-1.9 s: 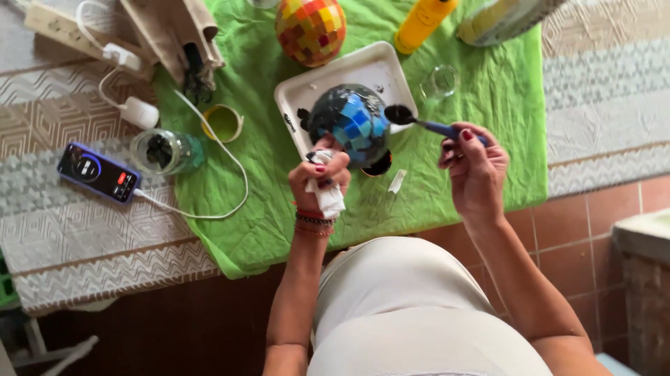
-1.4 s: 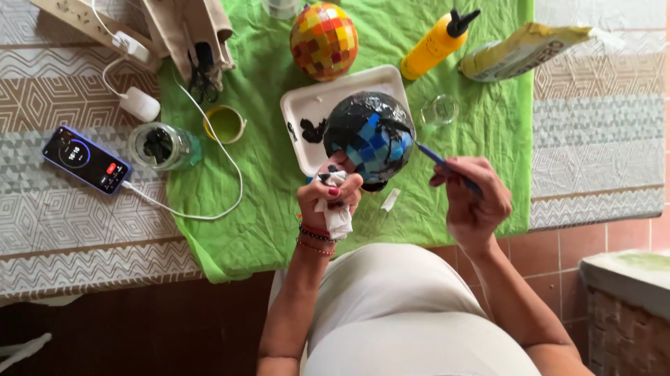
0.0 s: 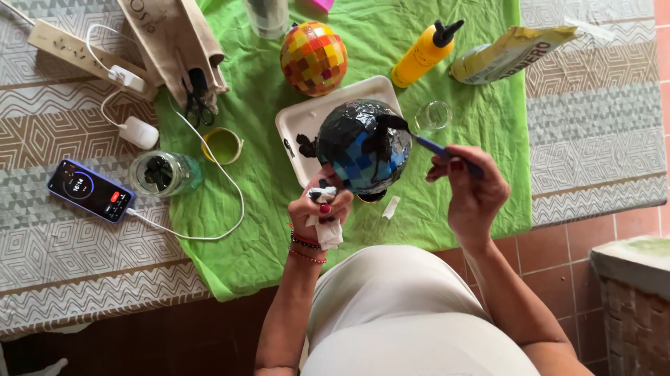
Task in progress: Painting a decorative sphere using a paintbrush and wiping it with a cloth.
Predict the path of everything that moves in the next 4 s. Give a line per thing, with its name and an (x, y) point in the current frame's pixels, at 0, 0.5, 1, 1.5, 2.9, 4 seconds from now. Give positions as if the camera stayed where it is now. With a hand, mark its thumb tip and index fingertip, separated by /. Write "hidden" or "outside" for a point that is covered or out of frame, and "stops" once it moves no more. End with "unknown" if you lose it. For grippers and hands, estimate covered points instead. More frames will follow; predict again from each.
blue-handled spoon: (431, 145) (410, 158) (407, 156) (388, 166) (409, 163) (408, 168)
left hand: (327, 210)/(339, 162) (329, 207)/(341, 164) (331, 207)/(342, 163) (340, 200)/(352, 159) (334, 199)/(346, 157) (328, 201)/(339, 161)
right hand: (457, 160)/(448, 151) (419, 173)/(415, 161) (422, 170)/(414, 158) (401, 184)/(395, 172) (421, 179)/(417, 166) (424, 189)/(420, 174)

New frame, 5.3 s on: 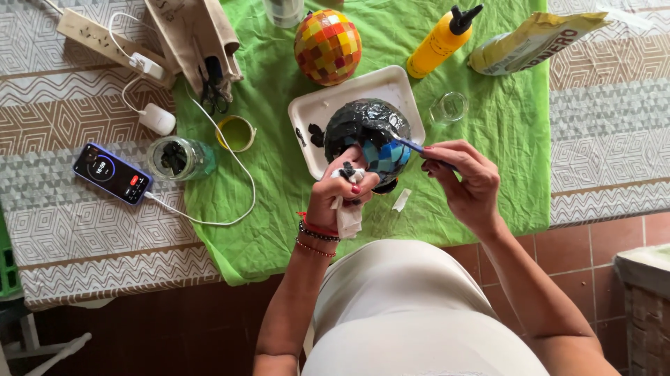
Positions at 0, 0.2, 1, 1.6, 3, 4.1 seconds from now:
blue-handled spoon: (415, 147) (417, 150) (432, 157) (434, 131) (418, 173) (439, 149)
left hand: (356, 194)/(359, 159) (357, 193)/(360, 159) (358, 192)/(366, 156) (363, 197)/(370, 156) (363, 190)/(374, 149) (357, 194)/(362, 153)
right hand: (428, 160)/(424, 150) (430, 166)/(428, 156) (452, 165)/(452, 157) (463, 129)/(452, 126) (432, 191)/(428, 183) (466, 154)/(460, 150)

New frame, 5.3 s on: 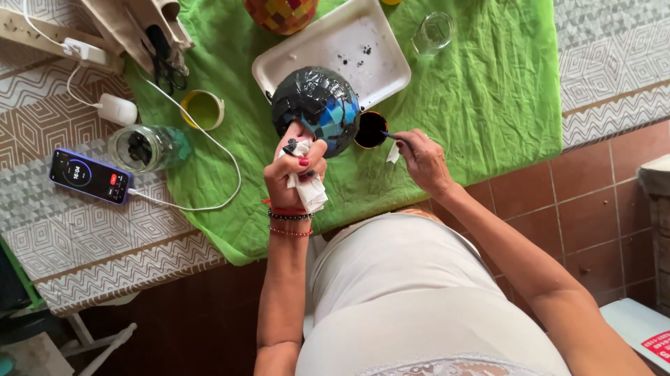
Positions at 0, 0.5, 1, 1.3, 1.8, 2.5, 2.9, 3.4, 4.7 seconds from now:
blue mosaic sphere with black coating: (316, 111) (321, 112) (321, 117) (320, 117) (325, 116) (324, 114) (320, 111) (327, 114) (322, 124)
blue-handled spoon: (389, 135) (398, 133) (379, 129) (391, 130) (400, 134) (392, 135) (397, 138) (434, 113) (404, 150)
crumpled white wiping cloth: (307, 182) (309, 183) (310, 186) (310, 189) (312, 186) (310, 186) (304, 183) (315, 186) (311, 201)
left hand: (307, 167)/(309, 119) (313, 168)/(316, 121) (314, 171)/(317, 126) (313, 172)/(315, 127) (315, 170)/(318, 124) (312, 170)/(312, 128) (301, 169)/(302, 126) (312, 172)/(311, 130) (306, 185)/(303, 146)
right hand: (398, 141)/(392, 134) (415, 127)/(407, 129) (387, 133)/(385, 132) (400, 124)/(397, 125) (419, 128)/(411, 129) (412, 131)/(405, 132) (421, 133)/(412, 134) (476, 110)/(464, 109) (443, 170)/(432, 156)

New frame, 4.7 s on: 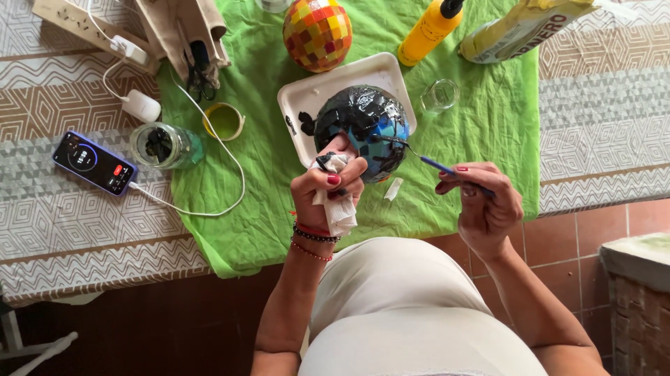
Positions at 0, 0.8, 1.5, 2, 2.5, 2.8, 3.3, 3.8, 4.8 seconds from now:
blue mosaic sphere with black coating: (361, 132) (366, 134) (371, 132) (377, 134) (378, 138) (379, 136) (383, 137) (386, 136) (379, 136)
blue-handled spoon: (433, 164) (433, 164) (435, 154) (436, 162) (445, 136) (448, 146) (455, 162) (442, 173) (439, 178)
crumpled white wiping cloth: (337, 201) (342, 203) (346, 202) (357, 207) (350, 210) stops
left hand: (336, 184)/(338, 149) (341, 185)/(347, 147) (347, 187)/(355, 147) (366, 195)/(362, 156) (355, 199)/(359, 157) (348, 193)/(358, 151) (348, 191)/(360, 150) (356, 193)/(370, 144) (351, 193)/(359, 151)
right hand: (468, 184)/(457, 173) (461, 178)/(452, 170) (465, 169)/(455, 159) (472, 167)/(458, 160) (486, 145)/(471, 138) (488, 157)/(474, 149) (489, 175)/(478, 169) (476, 180)/(464, 174) (464, 184)/(456, 178)

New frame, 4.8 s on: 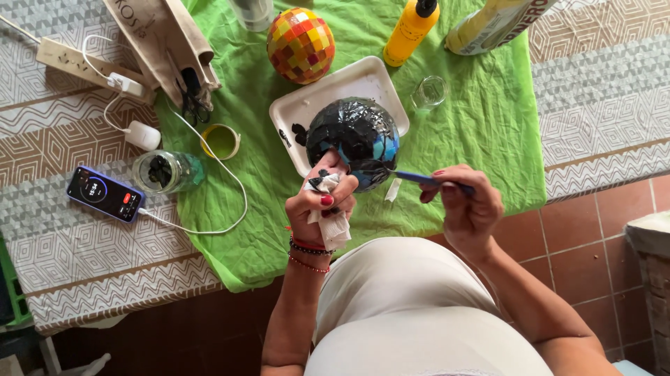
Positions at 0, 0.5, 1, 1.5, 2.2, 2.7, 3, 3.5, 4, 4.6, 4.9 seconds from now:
blue-handled spoon: (417, 178) (439, 143) (414, 168) (433, 149) (425, 159) (424, 154) (438, 137) (414, 166) (418, 161) (415, 159) (416, 172)
left hand: (331, 202)/(336, 159) (333, 203)/(342, 155) (337, 203)/(342, 160) (332, 201)/(338, 159) (331, 200)/(336, 160) (331, 202)/(338, 158) (331, 201)/(340, 154) (324, 201)/(330, 161) (324, 202)/(328, 163) (319, 202)/(324, 164) (317, 200)/(317, 168)
right hand: (441, 182)/(435, 176) (482, 147)/(467, 143) (444, 173)/(435, 169) (469, 159)/(460, 152) (455, 169)/(447, 162) (464, 158)/(452, 154) (479, 145)/(465, 138) (433, 185)/(430, 172) (433, 176)/(431, 167) (429, 170)/(426, 163) (430, 189)/(430, 180)

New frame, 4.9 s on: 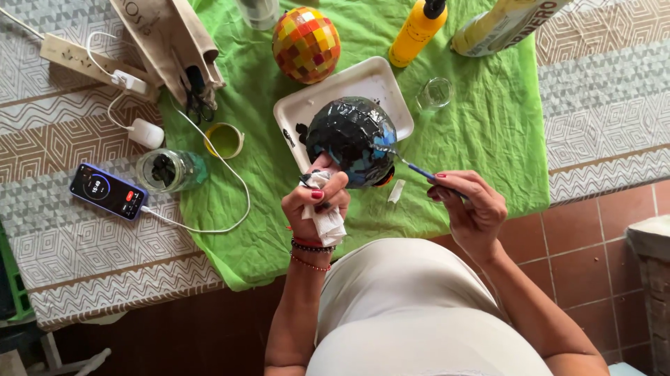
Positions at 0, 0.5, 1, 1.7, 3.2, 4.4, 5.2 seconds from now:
blue mosaic sphere with black coating: (352, 142) (352, 144) (351, 145) (357, 143) (325, 144) stops
blue-handled spoon: (421, 171) (421, 152) (412, 150) (417, 153) (408, 172) (400, 149) (402, 167)
crumpled white wiping cloth: (326, 212) (326, 213) (329, 214) (326, 217) (307, 212) stops
small orange cup of black paste: (384, 179) (384, 179) (384, 179) (384, 179) (376, 163) (377, 157) (375, 166)
left hand: (320, 198)/(321, 166) (323, 198)/(321, 168) (326, 201)/(329, 165) (326, 204)/(333, 164) (303, 198)/(308, 155) stops
right hand: (435, 188)/(435, 180) (447, 165)/(441, 156) (443, 152)/(432, 145) (445, 155)/(437, 148) (422, 174)/(416, 170) (406, 145)/(403, 144) (417, 162)/(414, 163)

